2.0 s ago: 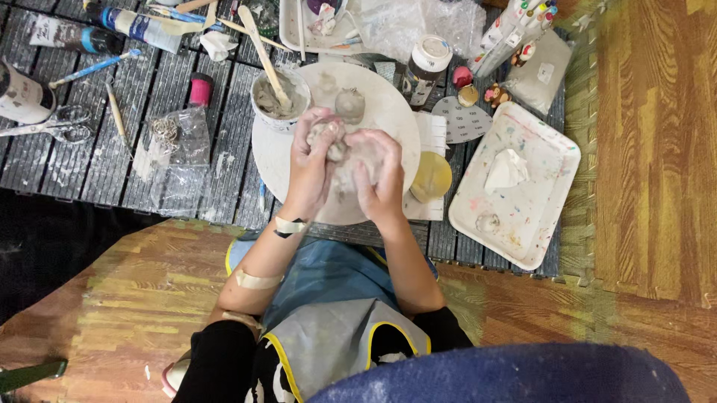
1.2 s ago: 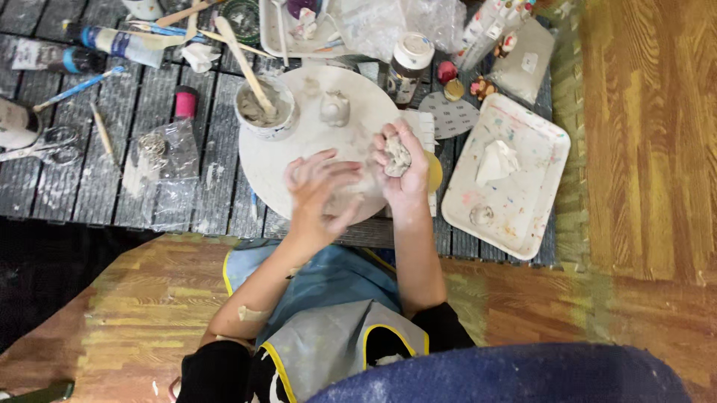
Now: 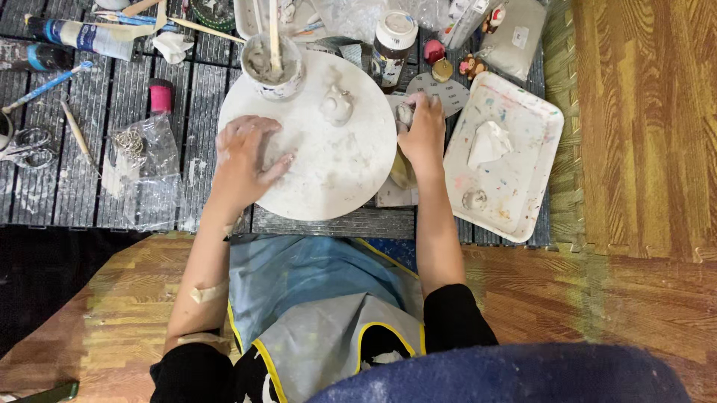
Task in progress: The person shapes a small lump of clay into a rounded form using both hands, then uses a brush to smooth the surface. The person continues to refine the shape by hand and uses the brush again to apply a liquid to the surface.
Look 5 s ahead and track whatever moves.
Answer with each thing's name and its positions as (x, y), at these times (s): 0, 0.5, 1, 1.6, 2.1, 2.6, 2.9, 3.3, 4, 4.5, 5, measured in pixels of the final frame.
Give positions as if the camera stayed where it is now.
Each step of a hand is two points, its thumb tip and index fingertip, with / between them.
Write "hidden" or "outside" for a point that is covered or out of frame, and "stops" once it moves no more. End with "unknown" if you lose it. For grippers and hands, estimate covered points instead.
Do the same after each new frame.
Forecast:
thin blue-handled paintbrush: hidden hidden hidden hidden hidden outside (311, 43) (392, 167) (380, 148) (397, 148) (375, 151)
round white turntable: (308, 134) (297, 137) (297, 137) (290, 163) (307, 180) (307, 180) (307, 180) (307, 180) (299, 139) (302, 139) (295, 142)
white tub of clay slip with wooden stick: (271, 65) (240, 92) (240, 92) (240, 92) (240, 92) (240, 92) (240, 92) (240, 92) (240, 92) (240, 92) (212, 119)
small rounded clay figure: (336, 106) (307, 132) (307, 132) (307, 132) (307, 132) (307, 132) (307, 132) (307, 132) (307, 132) (307, 132) (284, 103)
left hand: (291, 160)/(277, 130) (320, 145)/(299, 99) (321, 114)/(320, 97) (255, 162)/(244, 139) (262, 183)/(246, 164) (271, 180)/(257, 163) (285, 194)/(275, 178) (273, 196)/(265, 181) (282, 183)/(271, 162) (282, 182)/(269, 159) (302, 213)/(299, 190)
right hand: (401, 123)/(410, 101) (365, 106)/(362, 83) (364, 102)/(351, 87) (370, 65)/(365, 54) outside outside (495, 73)/(490, 55) (426, 168)/(424, 162) (398, 157)/(403, 148) (418, 155)/(423, 148) (393, 150)/(406, 152)

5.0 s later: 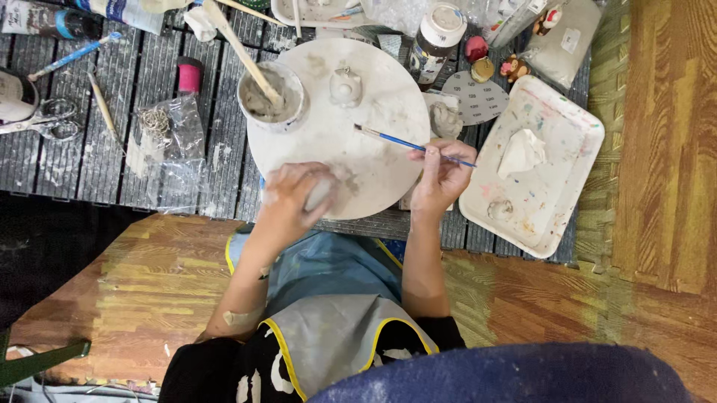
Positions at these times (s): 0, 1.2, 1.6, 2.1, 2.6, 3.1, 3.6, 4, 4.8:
thin blue-handled paintbrush: (412, 146) (386, 124) (430, 112) (425, 139) (433, 145) (416, 169) (293, 176) (243, 189) (267, 186)
white tub of clay slip with wooden stick: (272, 97) (259, 130) (260, 130) (287, 75) (320, 58) (349, 53) stops
small rounded clay figure: (345, 87) (322, 90) (326, 93) (360, 95) (378, 110) (386, 121) (376, 111) stops
left hand: (331, 201)/(331, 178) (355, 212)/(353, 184) (348, 213)/(349, 185) (302, 196)/(294, 171) (328, 212)/(325, 194) (321, 201)/(318, 187) (256, 169)/(283, 172) (229, 180)/(257, 188) (247, 169)/(266, 180)
right hand: (431, 146)/(445, 150) (405, 122)/(405, 109) (452, 113)/(459, 97) (444, 147)/(460, 134) (452, 151)/(470, 139) (442, 174)/(459, 158) (396, 191)/(391, 168) (429, 175)/(415, 166) (434, 102)/(444, 101)

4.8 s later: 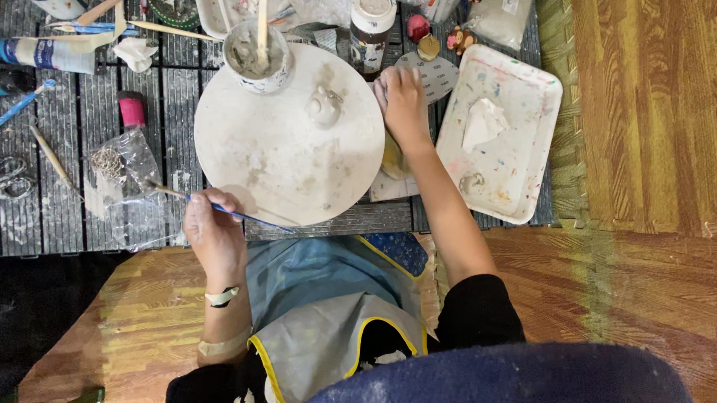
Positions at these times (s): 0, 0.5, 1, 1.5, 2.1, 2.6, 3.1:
grey lump of clay: (382, 94) (407, 68) (206, 153) (181, 146) (181, 146) (212, 169) (236, 180)
thin blue-handled paintbrush: (221, 208) (184, 214) (178, 219) (177, 219) (173, 217) (169, 217) (193, 211)
white tub of clay slip with wooden stick: (258, 57) (258, 57) (258, 57) (258, 57) (147, 96) (149, 117) (155, 151)
small rounded clay figure: (324, 107) (324, 107) (324, 107) (324, 107) (267, 96) (258, 92) (242, 97)
left hand: (195, 196)/(218, 202) (151, 204)/(180, 207) (146, 210)/(178, 212) (146, 211)/(177, 213) (145, 210)/(175, 211) (139, 210)/(171, 210) (165, 203)/(194, 204)
right hand: (377, 83)/(386, 80) (400, 54)/(414, 55) (229, 157)/(222, 136) (290, 156)/(265, 152) (285, 154)/(272, 146) (239, 176)/(222, 136) (256, 176)/(253, 159)

